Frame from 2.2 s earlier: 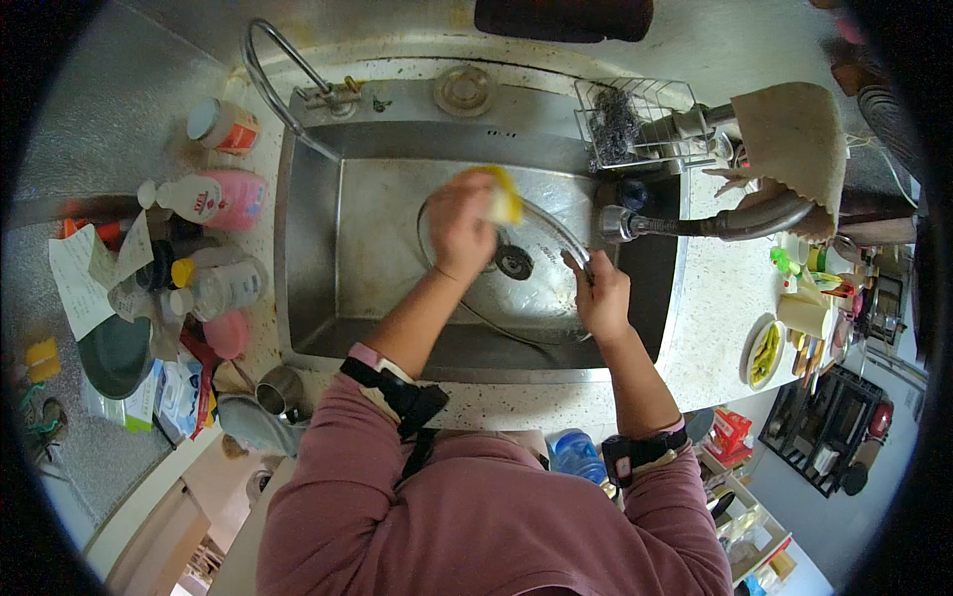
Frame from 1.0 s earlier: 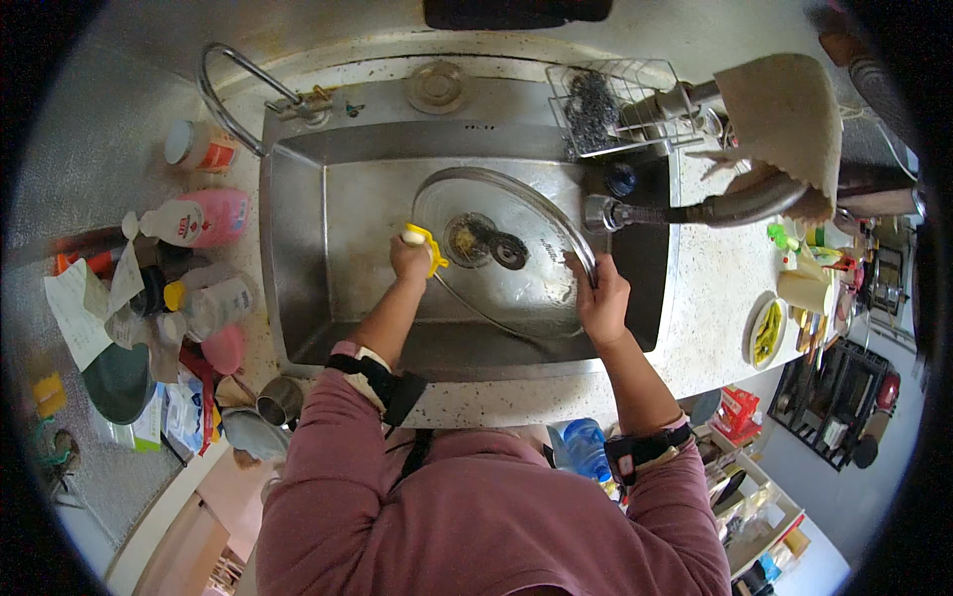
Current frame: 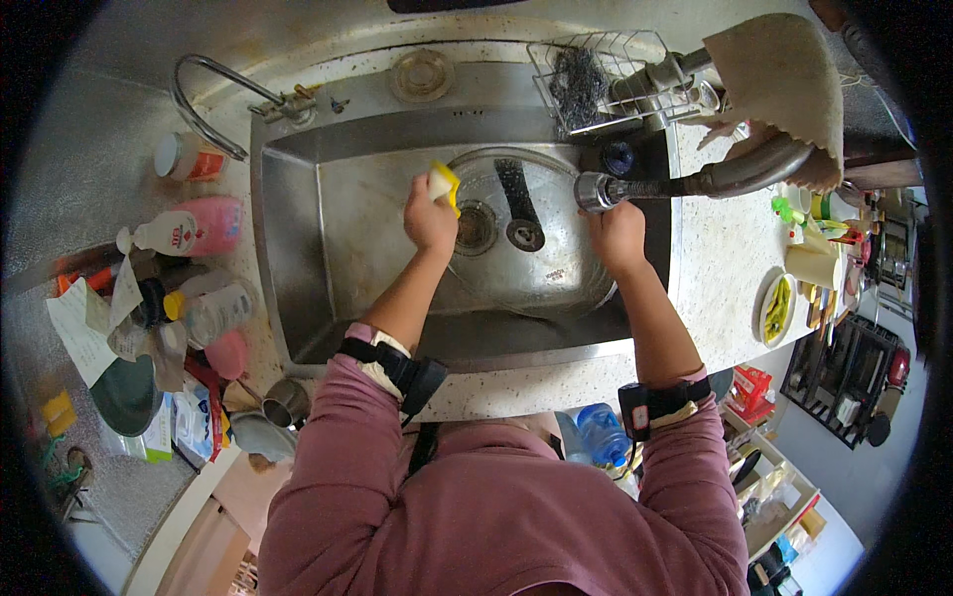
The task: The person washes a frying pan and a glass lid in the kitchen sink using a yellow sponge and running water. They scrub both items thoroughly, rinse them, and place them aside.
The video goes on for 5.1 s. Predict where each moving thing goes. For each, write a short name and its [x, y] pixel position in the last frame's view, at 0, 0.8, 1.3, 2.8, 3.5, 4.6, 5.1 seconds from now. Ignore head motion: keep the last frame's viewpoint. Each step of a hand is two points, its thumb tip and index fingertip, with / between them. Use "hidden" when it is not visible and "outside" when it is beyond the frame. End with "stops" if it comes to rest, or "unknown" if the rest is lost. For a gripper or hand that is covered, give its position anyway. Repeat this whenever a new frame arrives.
glass lid with black handle: [521, 234] [498, 230] [511, 232] [509, 223] [512, 220] [476, 243] [435, 286]
yellow and white sponge: [442, 186] [462, 187] [559, 182] [468, 225] [450, 255] [480, 295] [458, 235]
left hand: [444, 189]/[436, 170] [467, 187]/[454, 182] [554, 202]/[552, 179] [465, 235]/[475, 216] [438, 246]/[446, 236] [464, 311]/[479, 269] [434, 254]/[464, 228]
right hand: [587, 208]/[597, 212] [578, 251]/[571, 214] [586, 271]/[589, 223] [579, 262]/[593, 251] [585, 245]/[599, 233] [533, 242]/[564, 229] [462, 273]/[480, 263]

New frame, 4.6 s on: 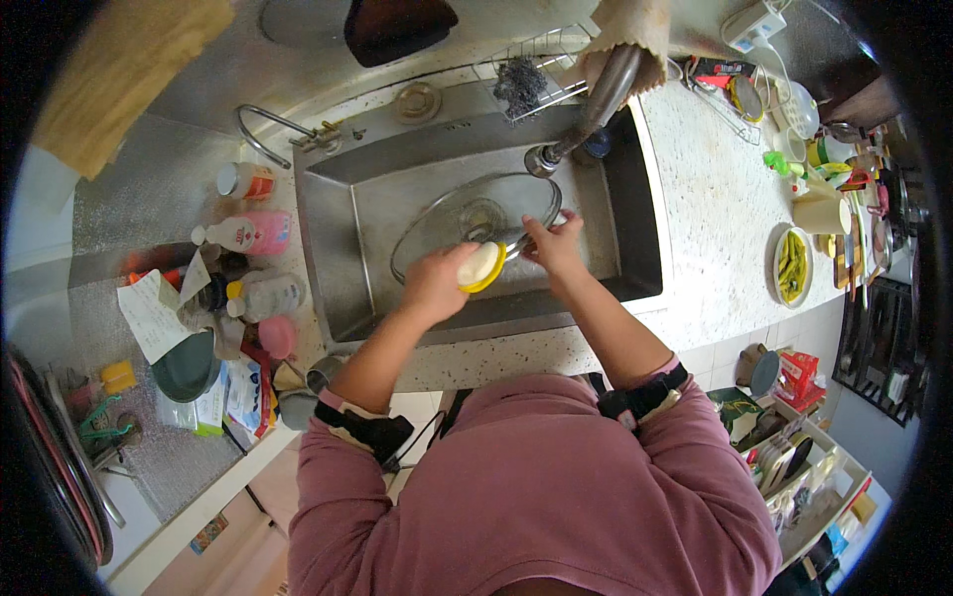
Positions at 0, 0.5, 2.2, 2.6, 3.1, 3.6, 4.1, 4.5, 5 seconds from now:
glass lid with black handle: [476, 228] [439, 259] [473, 231] [464, 223] [461, 226] [456, 228] [459, 226] [455, 220] [464, 217]
yellow and white sponge: [479, 267] [453, 217] [498, 175] [495, 181] [479, 178] [461, 172] [408, 183] [463, 174] [418, 176]
left hand: [468, 281]/[475, 245] [436, 234]/[457, 211] [495, 197]/[498, 170] [485, 205]/[487, 175] [474, 202]/[473, 166] [447, 182]/[447, 161] [410, 172]/[409, 160] [449, 183]/[448, 164] [420, 166]/[415, 155]
right hand: [522, 220]/[552, 209] [457, 245]/[475, 239] [485, 237]/[503, 225] [484, 250]/[500, 205] [488, 250]/[504, 214] [486, 255]/[505, 219] [486, 254]/[503, 217] [490, 226]/[511, 208] [489, 175]/[491, 169]

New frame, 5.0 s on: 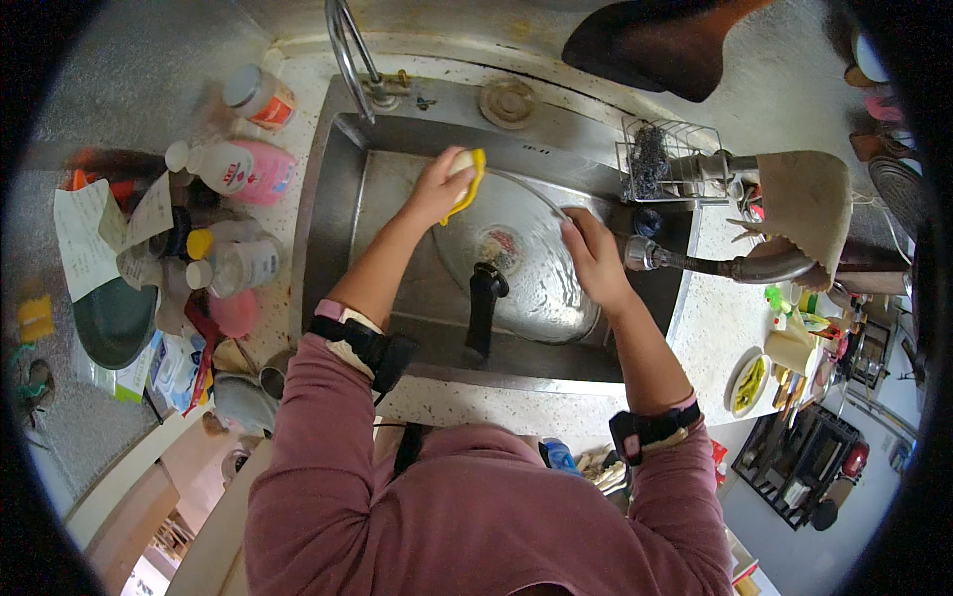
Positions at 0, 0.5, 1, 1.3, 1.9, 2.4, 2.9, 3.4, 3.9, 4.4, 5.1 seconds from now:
yellow and white sponge: [465, 179] [531, 232] [530, 227] [513, 183] [473, 168] [430, 213] [522, 188] [471, 187] [485, 167] [448, 194] [513, 219]
left hand: [474, 170]/[469, 154] [534, 247]/[529, 202] [539, 242]/[526, 199] [526, 200]/[514, 165] [478, 175]/[473, 150] [422, 187]/[436, 187] [525, 198]/[512, 163] [481, 195]/[466, 178] [501, 175]/[494, 149] [451, 176]/[451, 170] [532, 234]/[510, 196]
right hand: [563, 228]/[562, 218] [556, 207]/[553, 203] [557, 223]/[559, 215] [545, 230]/[556, 215] [526, 258]/[549, 221] [530, 285]/[558, 244] [547, 232]/[546, 232] [557, 238]/[558, 229] [538, 261]/[558, 228] [544, 263]/[558, 239] [558, 242]/[557, 239]

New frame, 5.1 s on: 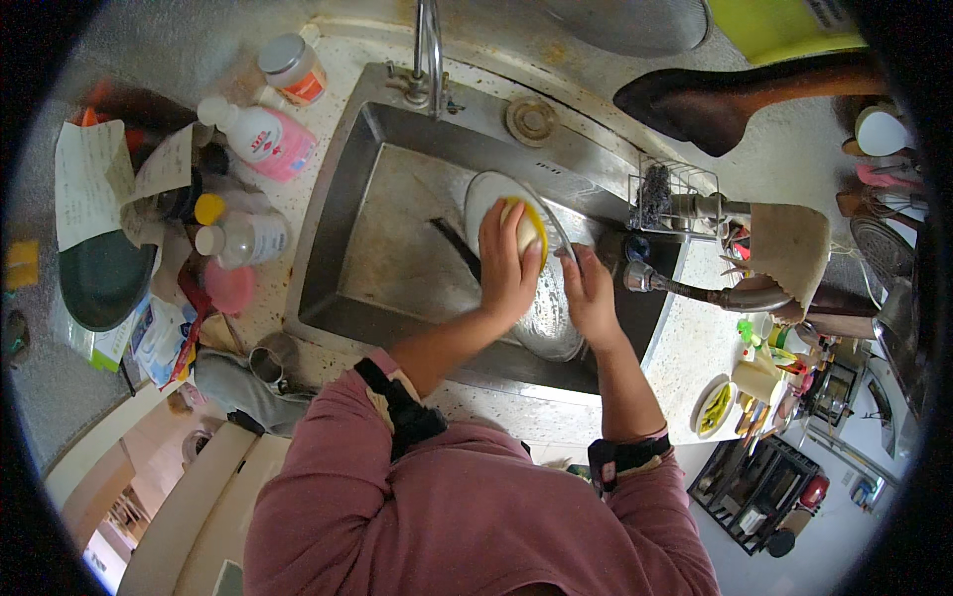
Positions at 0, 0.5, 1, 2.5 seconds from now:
glass lid with black handle: [524, 267] [546, 265] [550, 264] [524, 269]
yellow and white sponge: [526, 231] [519, 182] [523, 172] [538, 239]
left hand: [541, 247]/[526, 209] [521, 180]/[516, 175] [528, 175]/[521, 169] [543, 260]/[525, 199]
right hand: [563, 258]/[561, 254] [565, 282]/[562, 273] [560, 300]/[569, 279] [545, 273]/[546, 274]

